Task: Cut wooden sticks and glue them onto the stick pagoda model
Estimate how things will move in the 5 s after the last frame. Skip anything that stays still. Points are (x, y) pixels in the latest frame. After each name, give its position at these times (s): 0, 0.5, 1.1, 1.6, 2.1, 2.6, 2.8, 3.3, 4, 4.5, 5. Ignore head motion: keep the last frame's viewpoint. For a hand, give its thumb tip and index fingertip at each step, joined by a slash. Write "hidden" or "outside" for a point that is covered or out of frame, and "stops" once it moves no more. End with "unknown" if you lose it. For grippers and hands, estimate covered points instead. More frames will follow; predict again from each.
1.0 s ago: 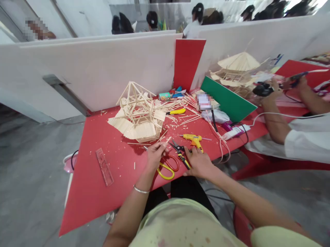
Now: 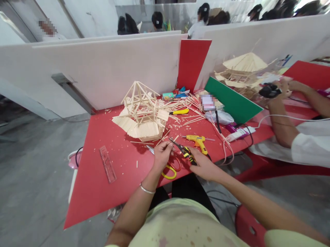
black and yellow snips: (187, 153) (184, 154) (184, 157) (186, 162) (185, 159) (180, 155) (180, 155) (181, 157) (184, 155) (189, 152) (189, 152)
short wooden stick: (173, 141) (172, 144) (173, 146) (168, 147) (170, 145) (170, 146) (170, 146) (170, 149) (167, 146) (161, 144) (156, 144)
left hand: (173, 143)/(174, 148) (171, 146)/(172, 153) (172, 147)/(173, 152) (168, 148)/(170, 150) (168, 148)/(169, 153) (168, 149)/(168, 155) (169, 148)/(168, 156) (169, 152)/(172, 156) (167, 147)/(168, 147) (163, 146)/(164, 143) (158, 145)/(158, 143)
right hand: (192, 166)/(184, 148) (190, 165)/(181, 150) (191, 168)/(180, 151) (194, 177)/(185, 169) (192, 174)/(179, 158) (185, 166)/(180, 149) (186, 166)/(179, 151) (188, 168)/(179, 151) (186, 163)/(184, 159) (170, 167)/(166, 158) (176, 171)/(174, 158)

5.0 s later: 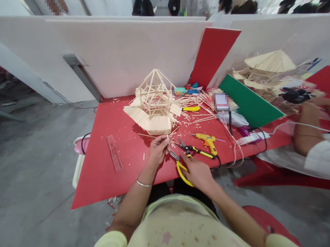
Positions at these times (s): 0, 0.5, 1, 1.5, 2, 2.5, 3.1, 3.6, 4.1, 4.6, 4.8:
scissors with yellow and red handles: (181, 165) (187, 162) (174, 164) stops
short wooden stick: (168, 139) (170, 140) (173, 139) (179, 136) (175, 131) (172, 126) (173, 126) (172, 127) (173, 127) (175, 126) (176, 129)
left hand: (170, 139)/(170, 138) (168, 139)/(169, 139) (170, 137)/(170, 137) (177, 137)/(177, 135) (174, 129)/(176, 129) (172, 123)/(172, 124) (173, 123)/(172, 124) (173, 123)/(172, 124) (173, 123)/(172, 124) (176, 127)/(175, 129) (179, 131)/(177, 133)
right hand: (184, 168)/(182, 155) (187, 164)/(185, 154) (178, 150)/(176, 144) (183, 134)/(181, 134) (177, 132)/(175, 132) (175, 127)/(173, 128) (174, 128)/(172, 127) (174, 130)/(172, 127) (173, 130)/(171, 127) (204, 140)/(206, 136) (209, 147)/(212, 146)

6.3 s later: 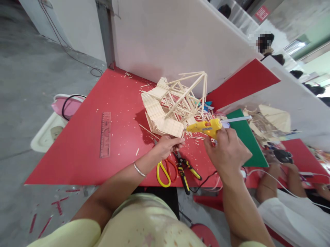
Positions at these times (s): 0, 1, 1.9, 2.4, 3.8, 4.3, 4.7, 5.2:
left hand: (184, 140)/(183, 142) (186, 143)/(184, 143) (186, 140)/(183, 141) (185, 139)/(183, 139) (181, 136)/(183, 136) (183, 136)/(183, 136) (183, 137)/(182, 136) (179, 136)/(183, 135)
right hand: (211, 137)/(218, 127) (210, 141)/(214, 133) (214, 138)/(217, 127) (213, 138)/(217, 128) (208, 138)/(219, 129) stops

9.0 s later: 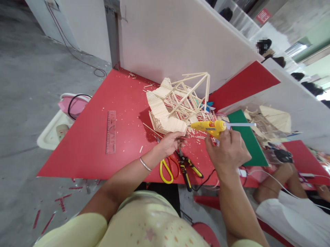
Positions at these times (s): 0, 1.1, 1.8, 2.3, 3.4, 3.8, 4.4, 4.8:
yellow hot glue gun: (211, 127) (218, 160) (197, 143) (205, 154) (214, 159) stops
short wooden stick: (186, 130) (190, 139) (181, 142) (181, 145) (184, 141) (183, 140) (176, 140) hidden
left hand: (184, 135)/(186, 135) (192, 141)/(186, 148) (188, 148)/(181, 151) (186, 152)/(176, 156) (186, 144)/(181, 142) (187, 143)/(181, 145) (176, 138)/(169, 145) (167, 134)/(163, 139)
right hand: (210, 137)/(222, 128) (212, 164)/(216, 167) (193, 151)/(197, 149) (203, 158)/(204, 161) (195, 154)/(190, 150) (200, 141)/(197, 140) (193, 132)/(192, 132) (185, 138)/(182, 135)

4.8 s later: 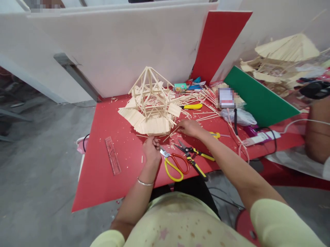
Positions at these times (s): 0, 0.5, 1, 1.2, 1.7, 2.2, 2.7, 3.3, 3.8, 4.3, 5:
black and yellow snips: (189, 154) (189, 154) (189, 154) (189, 155) (197, 159) (196, 164) (192, 161) (190, 163) (197, 161) (202, 161) (189, 151)
long wooden stick: (172, 133) (174, 134) (177, 146) (176, 156) (174, 152) (182, 151) (188, 156) (187, 156) (184, 155) (182, 160) (175, 142)
left hand: (154, 137)/(153, 143) (155, 136)/(155, 144) (176, 142)/(177, 141) (174, 146)/(175, 142) (173, 146)/(175, 143) (180, 147)/(180, 142) (184, 153)/(184, 147) (183, 154)/(183, 148) (182, 150)/(181, 148) (176, 145)/(174, 145) (176, 139)/(175, 139)
right hand: (179, 130)/(177, 128) (183, 132)/(182, 133) (187, 160)/(187, 151) (196, 169)/(197, 151) (209, 165)/(200, 161) (192, 173)/(188, 157) (191, 170)/(188, 153) (190, 171)/(185, 160) (194, 171)/(189, 157) (194, 167)/(193, 162) (178, 156)/(180, 157)

